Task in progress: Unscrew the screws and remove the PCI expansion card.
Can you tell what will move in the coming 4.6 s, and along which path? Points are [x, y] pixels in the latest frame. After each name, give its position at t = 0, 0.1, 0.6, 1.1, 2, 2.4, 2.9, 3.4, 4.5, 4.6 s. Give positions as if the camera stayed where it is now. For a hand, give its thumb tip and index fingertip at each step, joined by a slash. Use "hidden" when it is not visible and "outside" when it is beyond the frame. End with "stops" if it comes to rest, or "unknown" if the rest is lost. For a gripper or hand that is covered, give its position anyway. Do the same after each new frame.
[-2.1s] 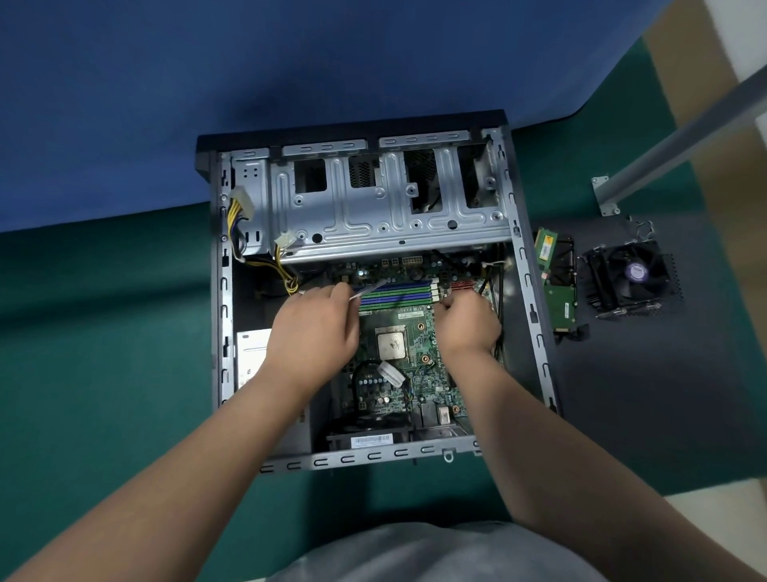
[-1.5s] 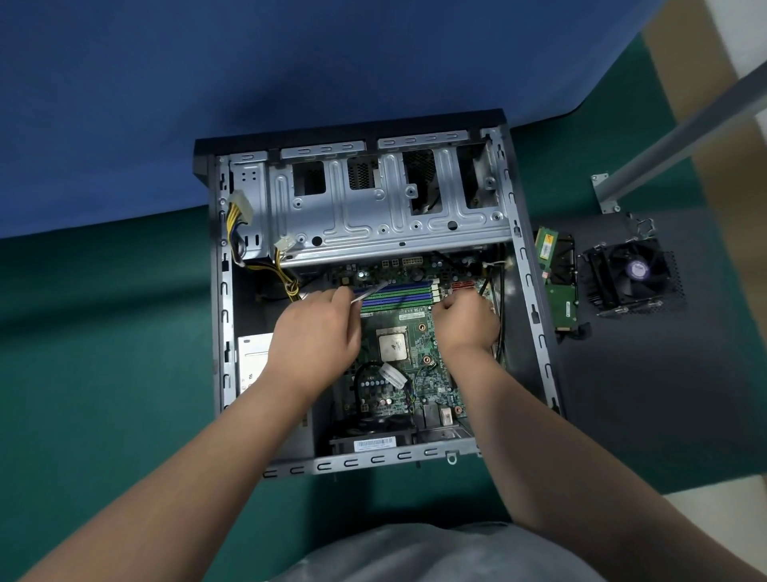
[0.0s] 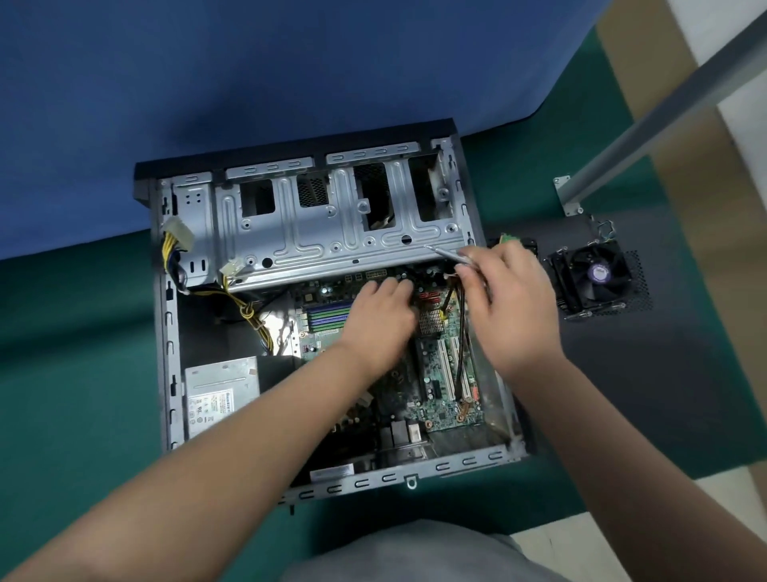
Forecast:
thin silver screwdriver: [455, 257] [453, 260] [448, 257] [450, 256] [451, 256] [451, 255] [454, 253] [456, 349] [528, 387] [535, 386]
left hand: [399, 325]/[402, 320] [400, 323]/[407, 317] [415, 321]/[417, 321] [416, 329]/[409, 326] [412, 330]/[404, 325] [406, 331]/[396, 328] [427, 306]/[427, 314] [440, 349]/[434, 361] [463, 414]/[443, 369] [462, 413]/[442, 372]
right hand: [468, 264]/[468, 250] [462, 264]/[463, 250] [459, 265]/[461, 250] [460, 263]/[461, 249] [460, 262]/[461, 248] [460, 261]/[461, 247] [467, 261]/[467, 246] [438, 348]/[430, 346] [519, 397]/[517, 404] [524, 392]/[521, 397]

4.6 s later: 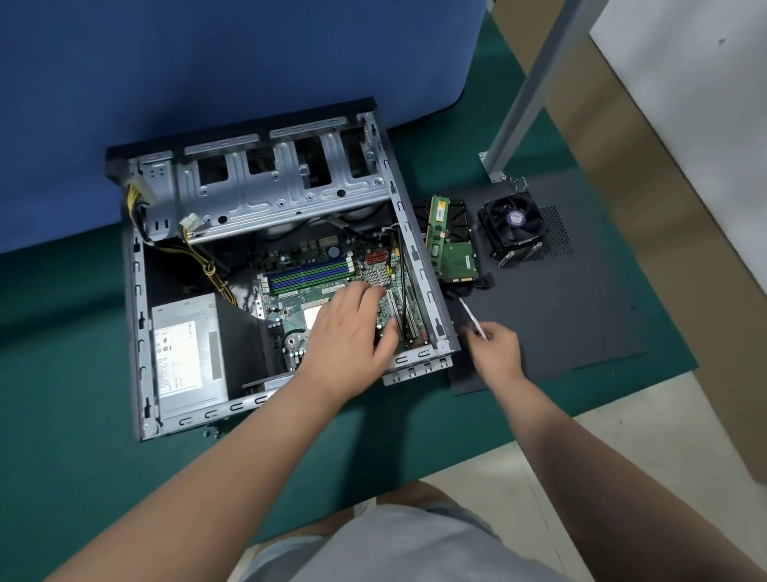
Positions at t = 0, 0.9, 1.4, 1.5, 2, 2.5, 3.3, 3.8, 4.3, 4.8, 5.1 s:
thin silver screwdriver: [473, 319] [363, 257] [371, 268] [371, 265] hidden hidden hidden hidden hidden hidden hidden
left hand: [391, 318]/[378, 296] [377, 266]/[388, 283] [362, 275]/[364, 271] [366, 270]/[366, 264] [367, 262]/[366, 267] [371, 262]/[368, 271] [372, 279]/[380, 262] [363, 288]/[374, 279] [372, 261]/[383, 253] [392, 246]/[396, 255] [394, 252]/[391, 239]
right hand: [464, 326]/[463, 332] [386, 273]/[381, 279] [397, 209]/[399, 173] [398, 205]/[402, 178] [403, 192]/[394, 199] [403, 190]/[404, 222] stops

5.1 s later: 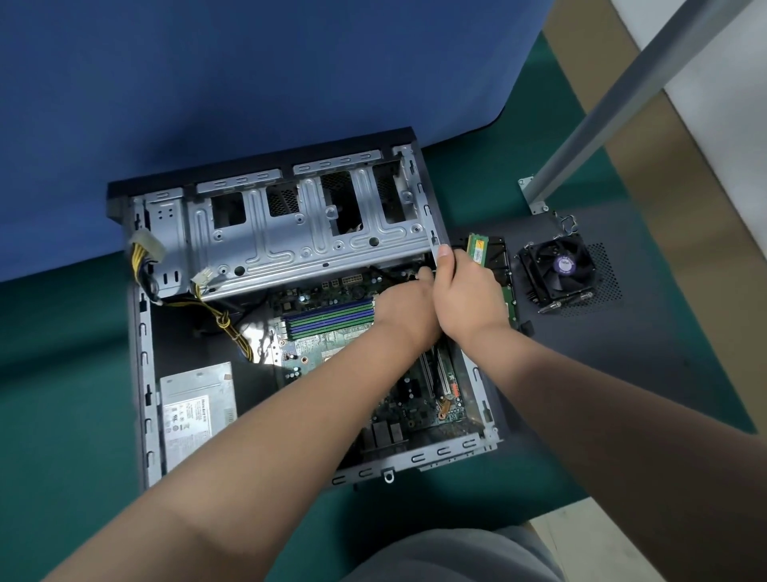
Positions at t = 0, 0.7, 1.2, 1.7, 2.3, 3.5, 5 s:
left hand: [427, 302]/[424, 285] [415, 293]/[422, 301] [413, 316]/[431, 281] [411, 292]/[417, 294] [409, 310]/[425, 305] [410, 294]/[416, 283] [411, 298]/[414, 303]

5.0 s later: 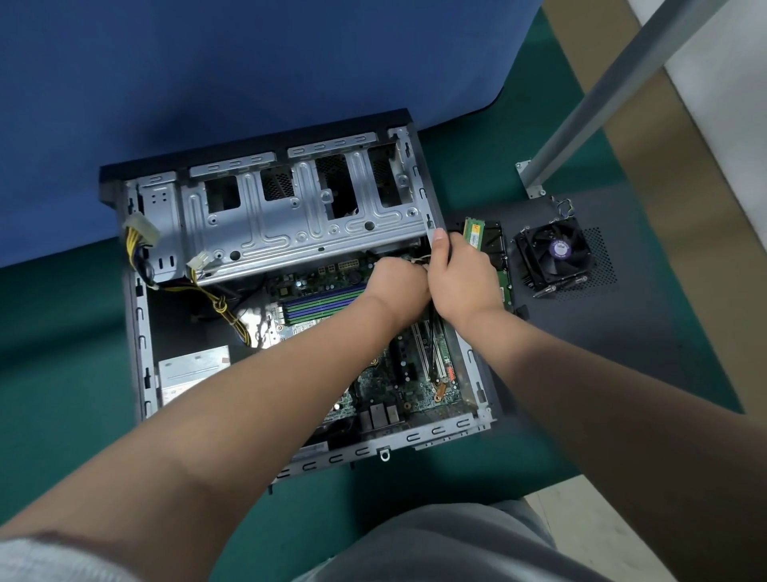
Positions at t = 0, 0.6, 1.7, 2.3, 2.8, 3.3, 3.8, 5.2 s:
black cable with yellow connector: hidden hidden [417, 283] [384, 288] [388, 288] [389, 289] [389, 288] [393, 298]
left hand: [408, 282]/[410, 288] [394, 285]/[383, 281] [296, 309]/[287, 317] stops
right hand: [439, 228]/[439, 250] [440, 228]/[441, 254] [399, 315]/[418, 295] [413, 313]/[402, 281] [424, 296]/[412, 296] [424, 295]/[413, 296] [423, 295]/[416, 298] [413, 299]/[420, 302]

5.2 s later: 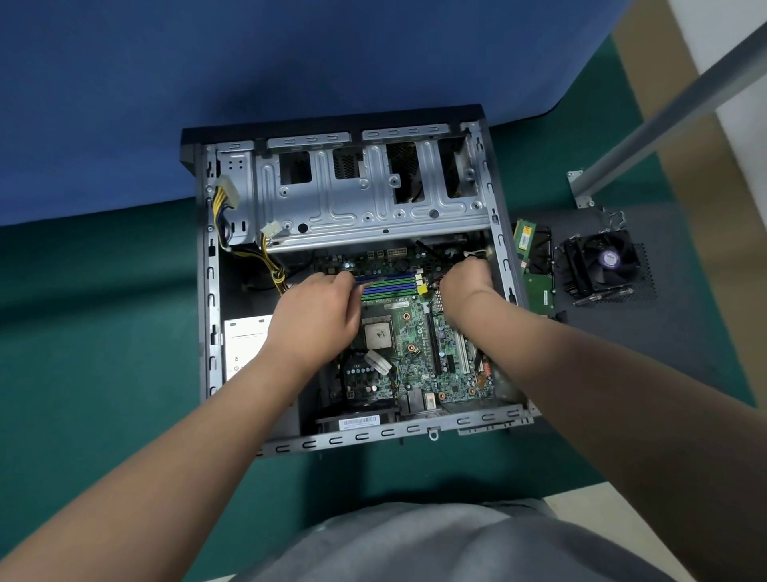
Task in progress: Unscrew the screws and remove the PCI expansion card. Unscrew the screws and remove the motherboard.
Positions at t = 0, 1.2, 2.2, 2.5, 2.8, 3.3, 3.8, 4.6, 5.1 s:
thin silver screwdriver: hidden [419, 372] [528, 364] [483, 352] [418, 359] [349, 367] [344, 374] [343, 376] hidden
left hand: [357, 288]/[343, 295] [410, 376]/[404, 380] [515, 394]/[521, 368] [463, 400]/[460, 359] [303, 331]/[304, 308] [293, 319]/[283, 321] stops
right hand: [459, 293]/[466, 296] [543, 387]/[529, 387] [507, 382]/[496, 388] [466, 361]/[461, 370] [423, 359]/[414, 353] [342, 374]/[340, 372] [335, 377]/[345, 378] [335, 381]/[345, 382] [350, 375]/[345, 385]

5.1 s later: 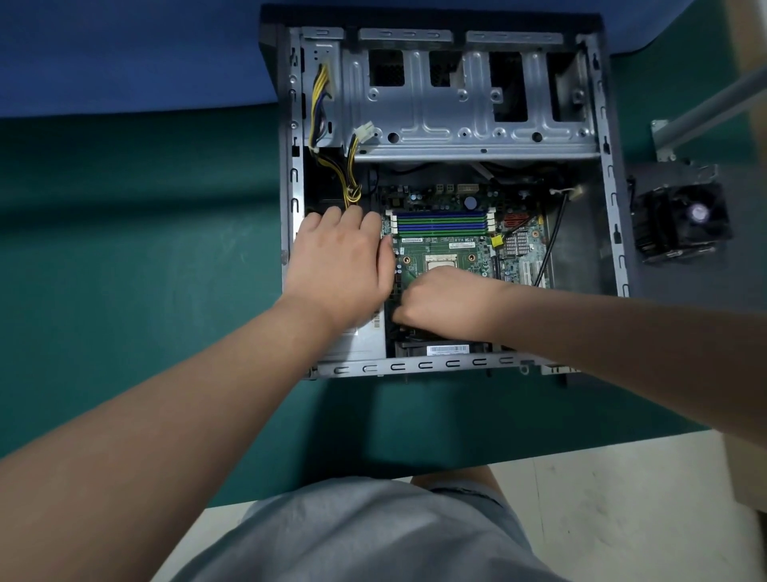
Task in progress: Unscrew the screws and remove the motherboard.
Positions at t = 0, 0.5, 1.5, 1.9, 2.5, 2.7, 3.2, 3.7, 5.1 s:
right hand: [422, 309]/[417, 318] [417, 307]/[409, 315] [407, 313]/[391, 321] [391, 323]/[405, 302] [396, 320]/[410, 307] [410, 309]/[400, 311] [411, 314]/[403, 315] [415, 312]/[407, 313] [408, 311]/[411, 310]

